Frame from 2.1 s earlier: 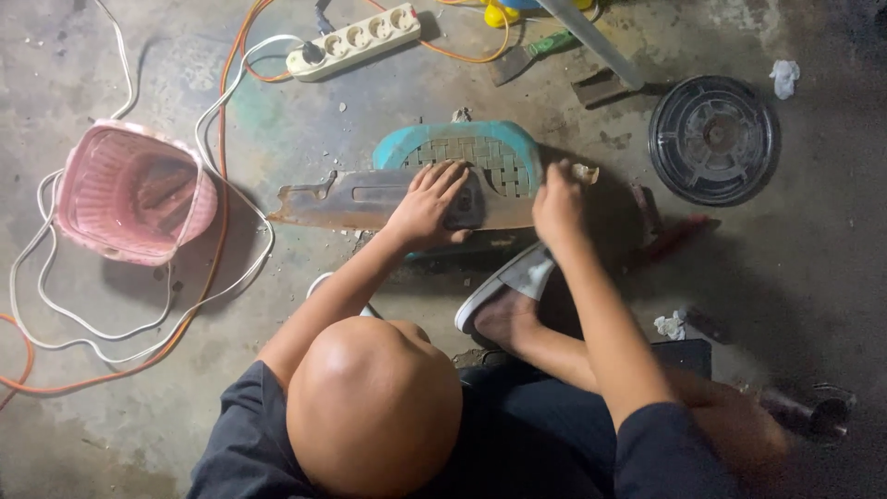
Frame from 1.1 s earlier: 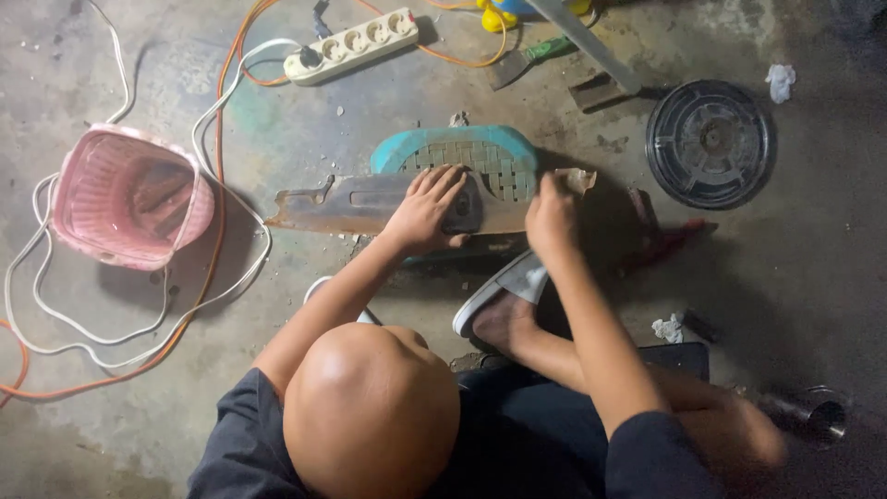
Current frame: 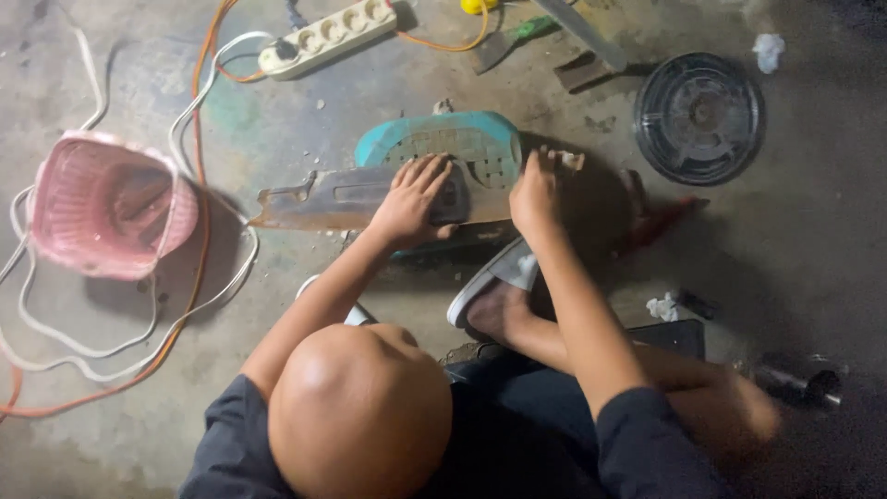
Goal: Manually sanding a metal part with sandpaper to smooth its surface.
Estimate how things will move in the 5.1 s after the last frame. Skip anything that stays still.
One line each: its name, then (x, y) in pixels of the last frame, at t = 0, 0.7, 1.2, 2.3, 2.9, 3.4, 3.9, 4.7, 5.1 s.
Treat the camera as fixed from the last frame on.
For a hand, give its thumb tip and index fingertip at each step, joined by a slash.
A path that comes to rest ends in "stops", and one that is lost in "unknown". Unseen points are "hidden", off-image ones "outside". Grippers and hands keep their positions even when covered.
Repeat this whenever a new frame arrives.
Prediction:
folded piece of sandpaper: (525, 148) (528, 138) (519, 165) (482, 229) (519, 218) (483, 228) (473, 228) (500, 222) (482, 222)
right hand: (528, 175)/(536, 148) (538, 161)/(544, 139) (525, 187)/(530, 160) (498, 236)/(492, 215) (533, 231)/(532, 222) (497, 236)/(495, 232) (486, 242)/(483, 227) (503, 225)/(503, 220) (496, 227)/(493, 223)

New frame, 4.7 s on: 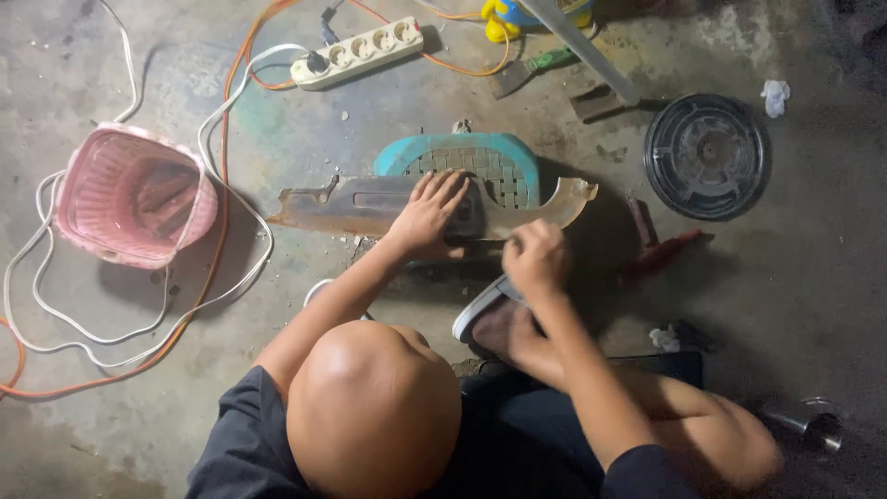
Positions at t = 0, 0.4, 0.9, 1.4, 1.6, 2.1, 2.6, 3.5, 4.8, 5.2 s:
folded piece of sandpaper: (511, 241) (494, 239) (466, 243) (462, 239) (515, 233) (516, 230) (554, 225) stops
right hand: (514, 244)/(514, 240) (507, 245)/(505, 242) (480, 249)/(477, 248) (477, 242)/(474, 248) (525, 236)/(525, 239) (525, 238)/(533, 245) (559, 230)/(563, 231) (556, 243)/(555, 237) stops

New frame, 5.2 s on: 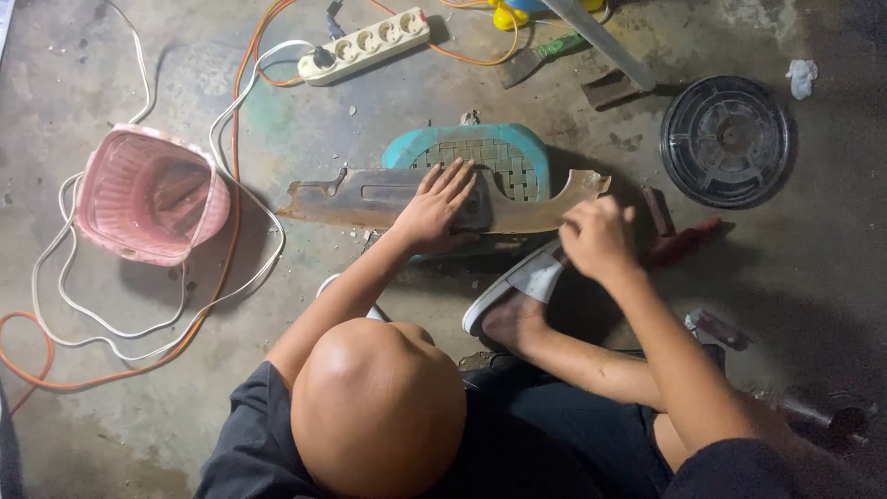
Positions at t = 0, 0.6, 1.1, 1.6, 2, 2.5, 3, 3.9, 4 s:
folded piece of sandpaper: (564, 222) (564, 222) (547, 228) (547, 229) (543, 231) (517, 238) (562, 223) (540, 225) (501, 233)
right hand: (569, 229)/(564, 222) (565, 226)/(564, 220) (544, 234)/(543, 229) (548, 237)/(545, 224) (551, 247)/(541, 228) (534, 256)/(529, 234) (566, 230)/(559, 222) (547, 235)/(539, 231) (516, 241)/(507, 237)

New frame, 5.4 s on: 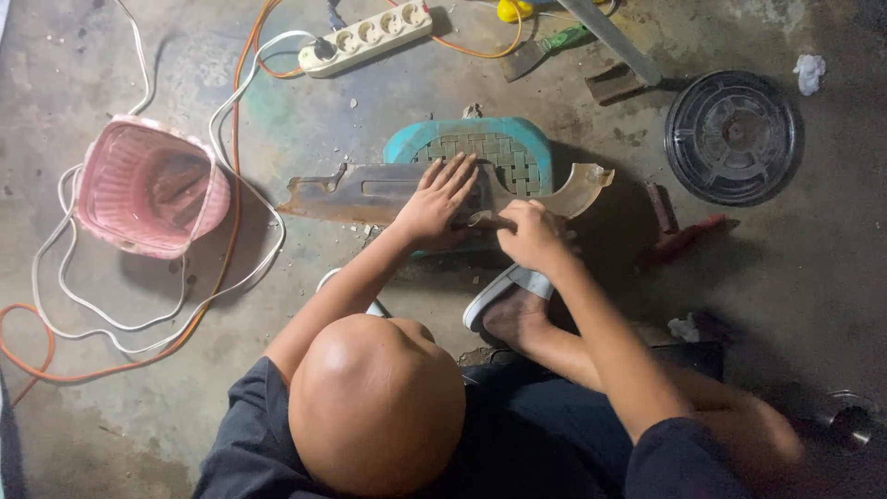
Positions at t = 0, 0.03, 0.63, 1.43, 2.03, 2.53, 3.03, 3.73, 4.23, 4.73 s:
folded piece of sandpaper: (486, 219) (487, 218) (517, 216) (490, 215) (471, 214) (478, 211) stops
right hand: (506, 229)/(499, 227) (504, 228)/(497, 226) (532, 227)/(529, 228) (486, 220)/(504, 229) (469, 224)/(485, 227) (477, 220)/(492, 224) (472, 222)/(490, 224) (483, 221)/(500, 227) stops

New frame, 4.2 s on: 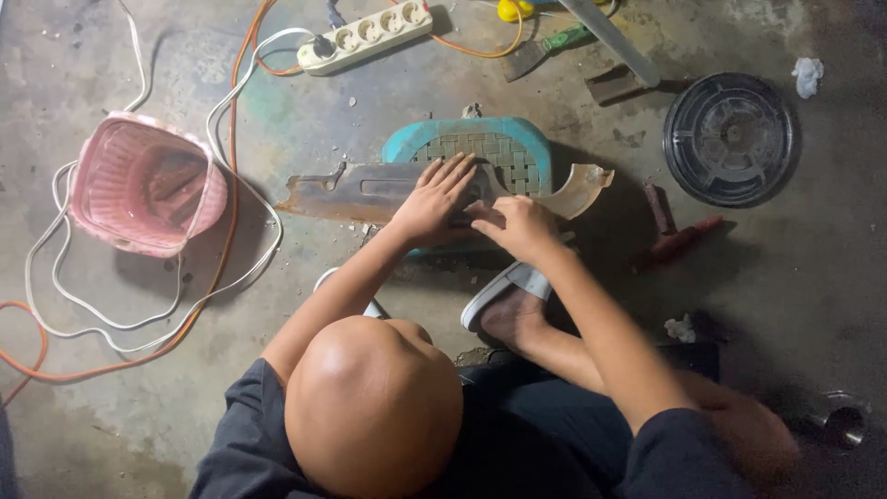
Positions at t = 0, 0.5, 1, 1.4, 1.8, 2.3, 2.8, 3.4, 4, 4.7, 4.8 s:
folded piece of sandpaper: (480, 211) (485, 212) (480, 212) (481, 214) (506, 215) (537, 212) (502, 215) (520, 215) (483, 219) (547, 209) (538, 211)
right hand: (480, 222)/(495, 224) (483, 222)/(500, 225) (483, 223)/(494, 223) (483, 224)/(491, 221) (513, 229)/(523, 225) (541, 226)/(554, 222) (506, 231)/(513, 225) (525, 231)/(535, 224) (472, 228)/(494, 233) (545, 215)/(568, 222) (532, 223)/(559, 228)

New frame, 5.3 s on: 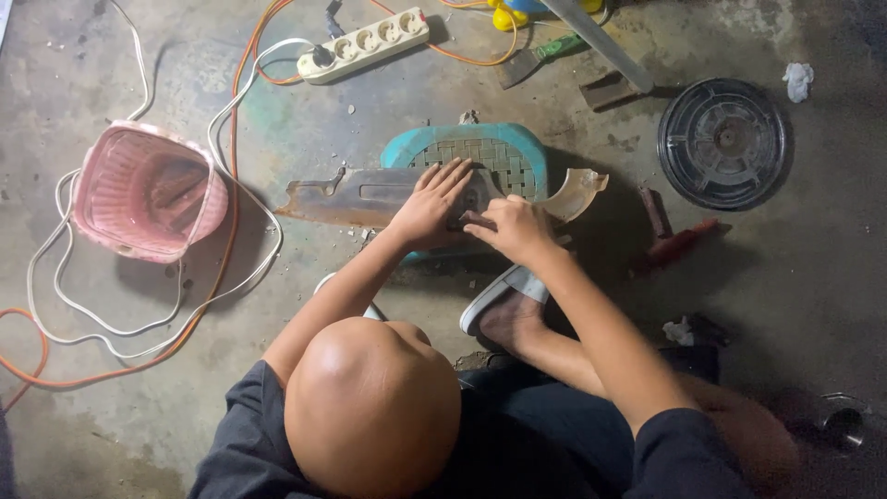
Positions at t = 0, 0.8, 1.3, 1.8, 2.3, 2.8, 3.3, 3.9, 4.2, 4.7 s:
folded piece of sandpaper: (475, 219) (506, 216) (486, 216) (501, 215) (535, 208) (479, 215) (473, 217) (476, 219) (502, 215) (478, 217)
right hand: (471, 225)/(491, 230) (502, 224)/(521, 227) (483, 224)/(498, 227) (499, 225)/(513, 225) (531, 220)/(554, 222) (475, 223)/(497, 230) (471, 225)/(487, 231) (472, 228)/(488, 231) (502, 226)/(520, 231) (476, 228)/(495, 232)

